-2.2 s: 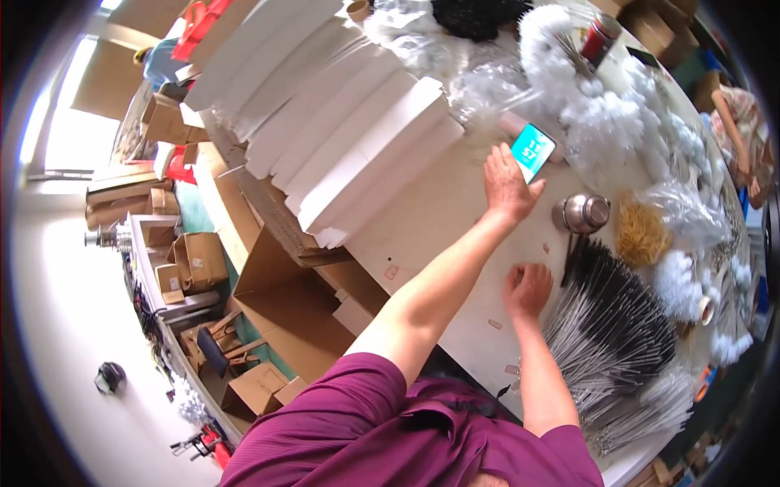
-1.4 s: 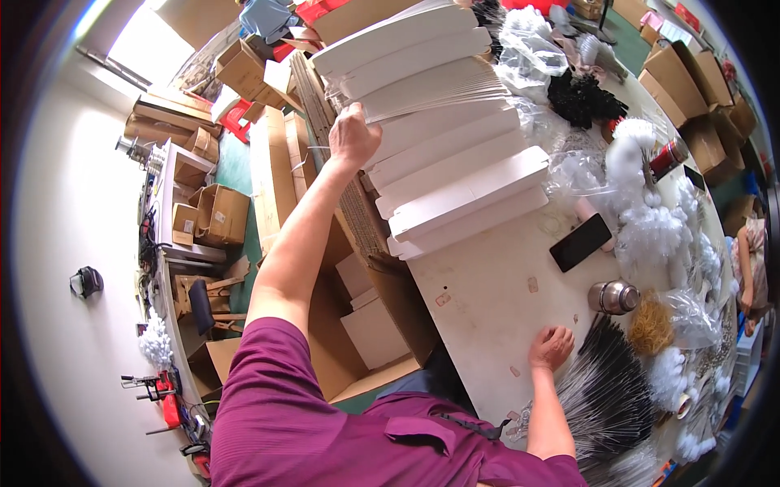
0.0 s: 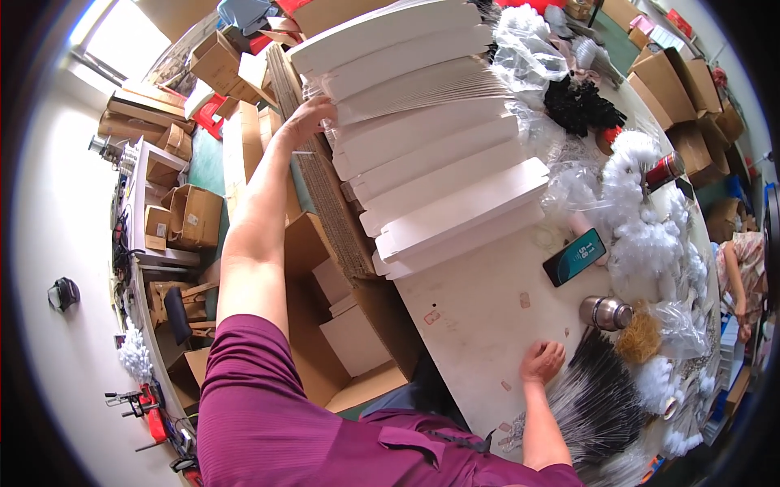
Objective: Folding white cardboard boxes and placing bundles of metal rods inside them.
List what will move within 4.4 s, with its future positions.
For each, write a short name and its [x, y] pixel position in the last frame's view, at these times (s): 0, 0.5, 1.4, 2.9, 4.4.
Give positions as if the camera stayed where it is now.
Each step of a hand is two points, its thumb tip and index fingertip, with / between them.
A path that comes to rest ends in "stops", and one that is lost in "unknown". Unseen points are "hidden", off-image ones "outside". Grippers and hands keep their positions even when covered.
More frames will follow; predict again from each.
bundle of flat white cardboard boxes: [420, 90] [420, 90] [414, 93] [416, 95] [437, 97]
left hand: [337, 119]/[331, 101] [329, 94]/[329, 101] [329, 95]/[330, 101] [354, 104]/[347, 115] [394, 93]/[385, 117]
right hand: [541, 342]/[543, 347] [541, 342]/[546, 348] [541, 341]/[546, 348] [434, 90]/[429, 102] [417, 85]/[414, 99]

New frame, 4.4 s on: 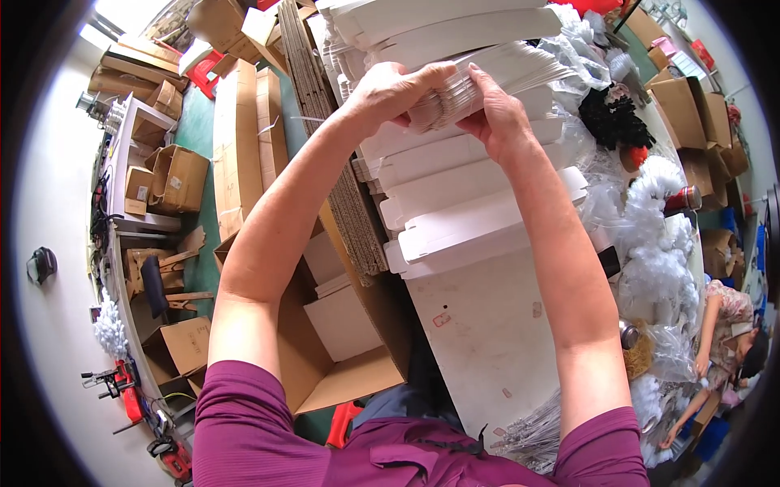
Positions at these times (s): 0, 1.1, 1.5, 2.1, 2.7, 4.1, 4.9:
bundle of flat white cardboard boxes: [485, 83] [526, 111] [541, 148] [578, 221] [539, 294] [526, 359] [459, 371]
left hand: [447, 69]/[422, 93] [522, 103]/[517, 120] [552, 159]/[532, 161] [569, 337]/[554, 268] [512, 422]/[504, 354] [532, 414]/[525, 386] [451, 377]/[477, 372]
right hand: [470, 66]/[458, 80] [528, 89]/[516, 94] [558, 139]/[538, 141] [582, 306]/[580, 273] [518, 381]/[536, 359] [505, 430]/[503, 401] [464, 404]/[495, 384]

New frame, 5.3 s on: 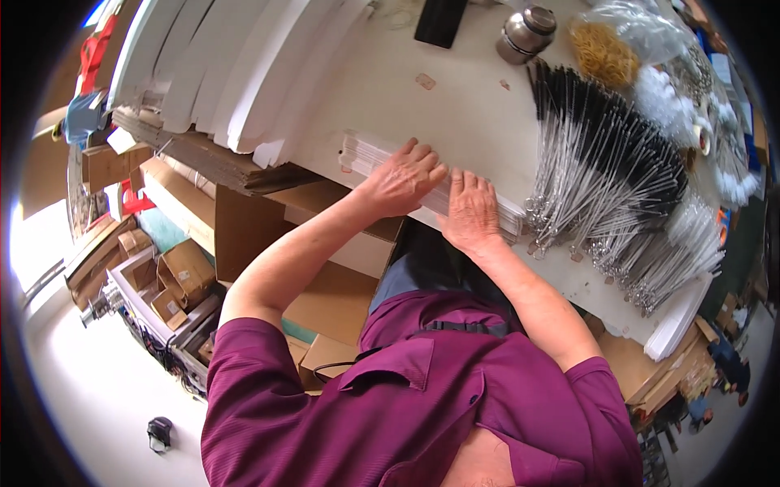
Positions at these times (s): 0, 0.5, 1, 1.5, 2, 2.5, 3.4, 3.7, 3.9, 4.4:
bundle of flat white cardboard boxes: [433, 190] [423, 183] [422, 186] [431, 192] [437, 200] [465, 227] [514, 249] [538, 268] [562, 280] [606, 328]
left hand: [418, 188]/[438, 169] [375, 168]/[357, 158] [369, 159]/[363, 158] [383, 158]/[377, 154] [351, 137]/[344, 137] [371, 75]/[369, 81] [433, 170]/[418, 160] [429, 189]/[418, 161] [423, 183]/[415, 156] [424, 179]/[415, 149]
right hand: [445, 207]/[457, 169] [444, 203]/[456, 178] [448, 207]/[456, 186] [454, 218]/[461, 196] [461, 227]/[471, 210] [476, 266]/[494, 243] [509, 295]/[535, 282] [533, 308]/[560, 291] [553, 320]/[575, 308] [579, 351]/[595, 352]

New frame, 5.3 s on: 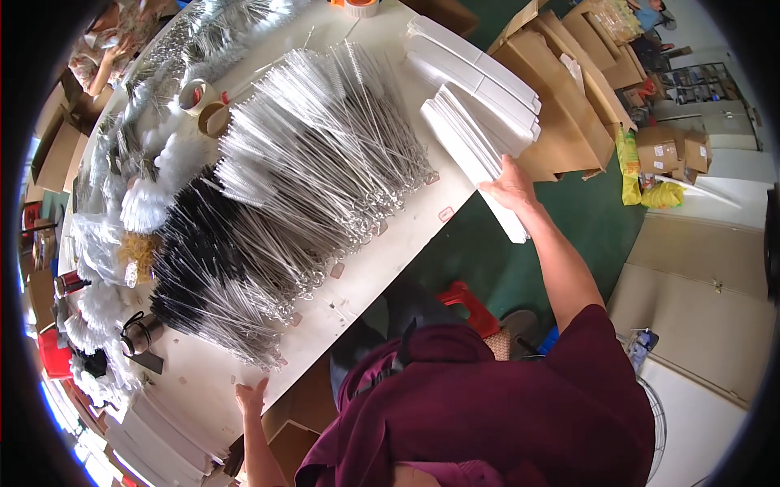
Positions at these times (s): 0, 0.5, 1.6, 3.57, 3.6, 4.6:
bundle of flat white cardboard boxes: [478, 156] [460, 141] [468, 134] [478, 166] stops
left hand: [266, 381]/[251, 389] [263, 382]/[251, 392] [261, 382]/[251, 391] [273, 357]/[263, 367] [273, 354]/[263, 364] [260, 377]/[255, 392]
right hand: [482, 185]/[501, 165] [472, 174]/[487, 144] [465, 158]/[491, 123] unknown

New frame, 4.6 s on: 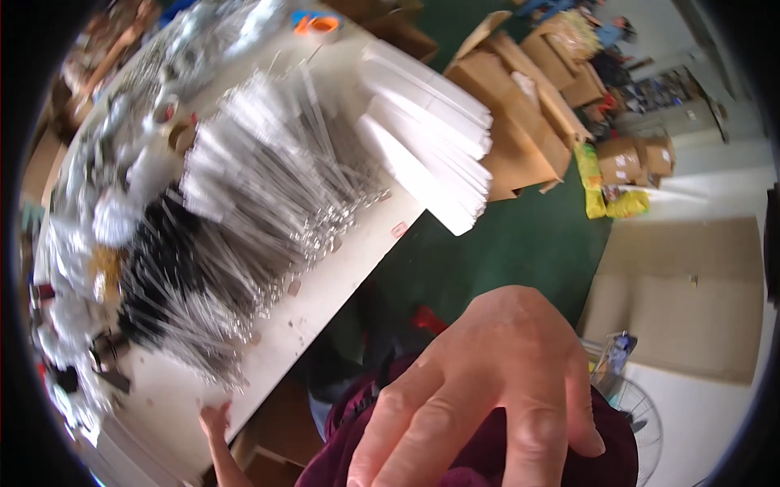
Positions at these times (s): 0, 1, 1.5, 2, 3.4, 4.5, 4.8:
red plastic stool: [428, 321] [369, 362] [393, 381] [395, 397] hidden hidden [357, 332]
left hand: [228, 403]/[224, 419] [236, 407]/[222, 423] [226, 418]/[218, 425] [229, 428]/[219, 424] [240, 411]/[222, 429] [230, 406]/[215, 423] [220, 396]/[209, 414]
right hand: [572, 464]/outside [368, 392]/[369, 391] [363, 388]/[365, 388] [341, 376]/[342, 376] [321, 356]/[323, 356] [344, 363]/[345, 362] [362, 352]/[361, 352]

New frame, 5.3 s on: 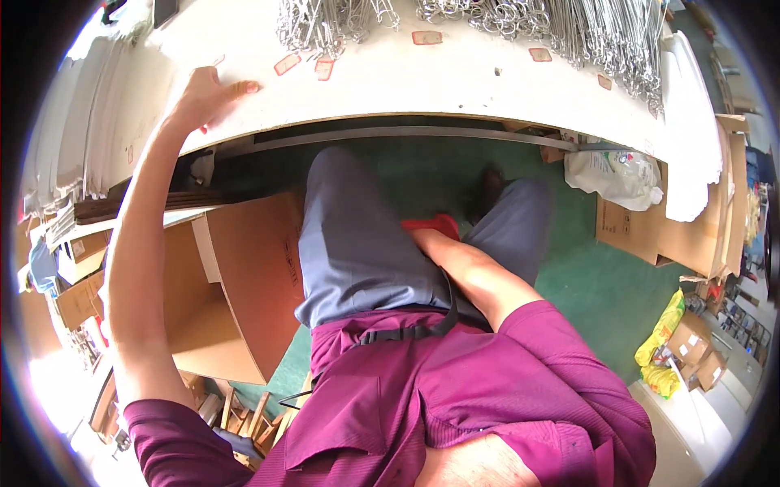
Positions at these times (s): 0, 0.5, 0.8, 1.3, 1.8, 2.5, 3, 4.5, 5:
red plastic stool: [431, 226] [420, 247] [446, 255] [423, 220] [422, 218] [420, 215] [432, 218] [425, 233] [425, 233]
left hand: [262, 86]/[220, 90] [248, 115]/[199, 120] [253, 122]/[203, 122] [246, 104]/[209, 111] [259, 80]/[218, 62] [263, 78]/[226, 78] [273, 83]/[230, 57] [302, 49]/[282, 57] [323, 35]/[317, 44]
right hand: [397, 238]/[395, 239] [386, 260]/[386, 263] [382, 239]/[384, 243] [399, 237]/[401, 240] [403, 218]/[409, 210] [402, 201]/[406, 200] [404, 196]/[410, 192] [522, 73]/[528, 76] [536, 79]/[540, 81]

